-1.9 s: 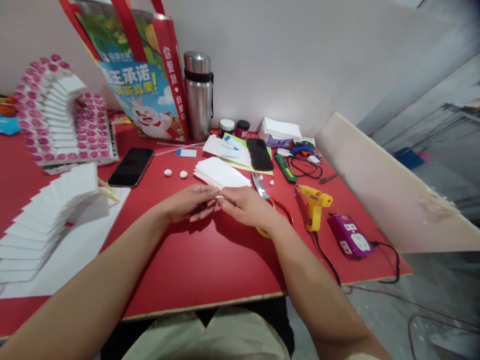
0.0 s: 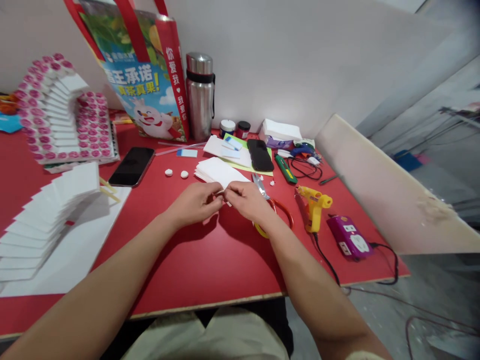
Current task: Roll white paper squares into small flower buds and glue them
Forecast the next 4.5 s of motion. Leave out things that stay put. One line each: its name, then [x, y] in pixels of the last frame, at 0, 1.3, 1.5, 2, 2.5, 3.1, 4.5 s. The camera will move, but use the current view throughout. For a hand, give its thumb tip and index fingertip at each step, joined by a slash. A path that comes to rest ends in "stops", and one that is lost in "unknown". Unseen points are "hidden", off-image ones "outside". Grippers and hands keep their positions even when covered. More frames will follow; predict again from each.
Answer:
white tissue paper flower bud: [223, 195] [232, 202] [234, 204] stops
left hand: [222, 197]/[220, 203] [220, 186]/[221, 189] [222, 186]/[224, 182] [222, 184]/[226, 186] [221, 183]/[224, 185] [222, 186]/[224, 192] [224, 188]/[230, 179]
right hand: [227, 195]/[231, 203] [225, 184]/[228, 193] [226, 184]/[228, 193] [225, 184]/[226, 192] [225, 177]/[226, 186] [220, 187]/[229, 191] [226, 181]/[228, 184]

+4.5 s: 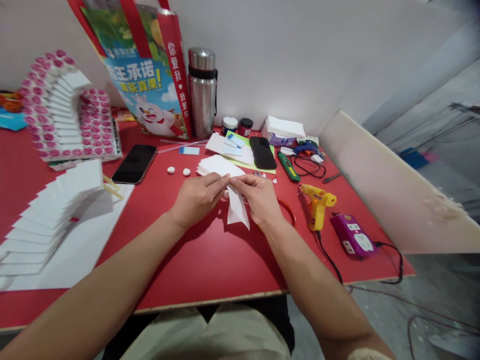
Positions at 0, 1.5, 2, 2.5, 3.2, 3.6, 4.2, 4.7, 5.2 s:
left hand: [226, 185]/[232, 177] [227, 183]/[233, 180] [222, 185]/[223, 185] [223, 183]/[221, 188] [224, 185]/[230, 187] [228, 183]/[232, 181] [224, 184]/[231, 186] stops

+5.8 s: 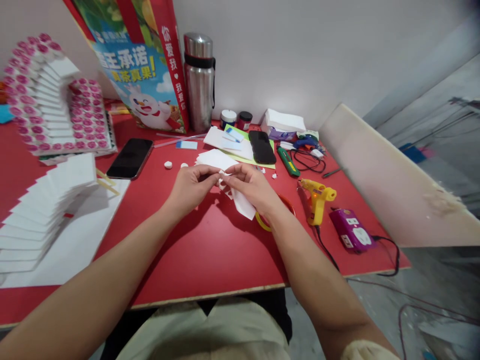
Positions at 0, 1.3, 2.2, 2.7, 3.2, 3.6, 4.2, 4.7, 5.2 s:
white tissue paper flower bud: [239, 198] [234, 201] [240, 193] [242, 195] [239, 193] [233, 195] [237, 194] [239, 186] [235, 191]
right hand: [221, 177]/[226, 173] [224, 175]/[226, 181] [236, 160]/[231, 173] [228, 168]/[224, 177] [223, 176]/[231, 176] [225, 175]/[229, 183] [227, 175]/[231, 181] [238, 160]/[238, 170] [227, 174]/[233, 180]

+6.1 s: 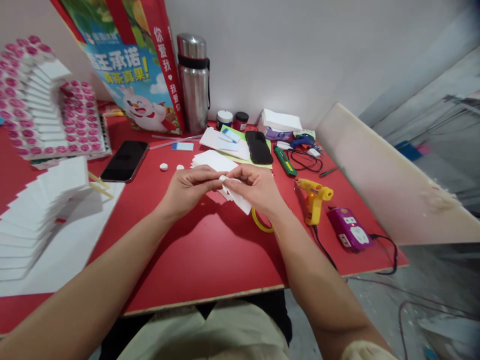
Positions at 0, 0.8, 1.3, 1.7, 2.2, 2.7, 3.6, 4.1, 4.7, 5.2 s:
white tissue paper flower bud: [235, 195] [237, 192] [238, 191] [229, 186] [222, 182] [228, 187] [230, 183] [228, 181] [223, 180] [223, 178]
left hand: [226, 183]/[228, 177] [223, 176]/[227, 174] [225, 177]/[232, 177] [224, 175]/[226, 172] [221, 172]/[223, 167] [225, 178]/[226, 172] [217, 170]/[221, 167] [219, 171]/[223, 169] [220, 174]/[224, 166] [217, 176]/[228, 164]
right hand: [222, 181]/[227, 184] [234, 157]/[216, 180] [226, 172]/[220, 179] [220, 180]/[225, 172] [223, 175]/[223, 183] [226, 177]/[228, 184] [239, 154]/[222, 173] [225, 167]/[218, 177] [222, 178]/[218, 185] [220, 173]/[218, 180]

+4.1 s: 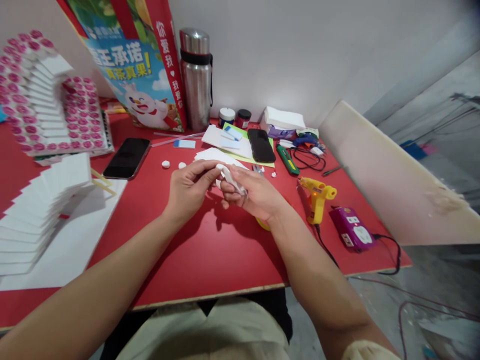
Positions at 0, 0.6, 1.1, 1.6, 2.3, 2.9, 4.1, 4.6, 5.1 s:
right hand: [227, 165]/[220, 175] [225, 176]/[220, 183] [223, 170]/[220, 178] [225, 169]/[224, 179] [223, 170]/[219, 181] [230, 166]/[225, 174] [225, 172]/[230, 177] [224, 173]/[233, 161] [225, 172]/[229, 166]

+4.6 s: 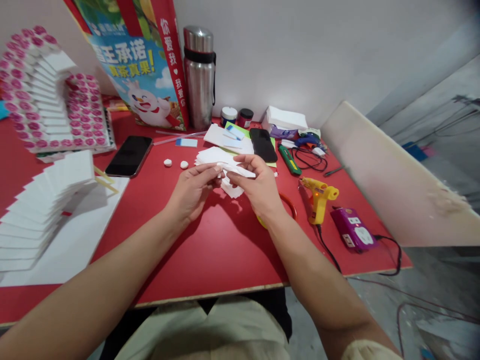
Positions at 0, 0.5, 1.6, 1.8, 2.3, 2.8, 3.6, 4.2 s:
left hand: [222, 166]/[223, 169] [227, 170]/[225, 173] [231, 176]/[231, 174] [229, 175]/[229, 171] [225, 171]/[224, 169] [226, 170]/[226, 169] [228, 174]/[229, 170] [229, 174]/[235, 170]
right hand: [227, 172]/[235, 160] [228, 171]/[231, 165] [227, 177]/[217, 177] [225, 179]/[218, 166] [229, 171]/[225, 158] [237, 171]/[234, 173] [227, 174]/[231, 189] [230, 172]/[235, 189]

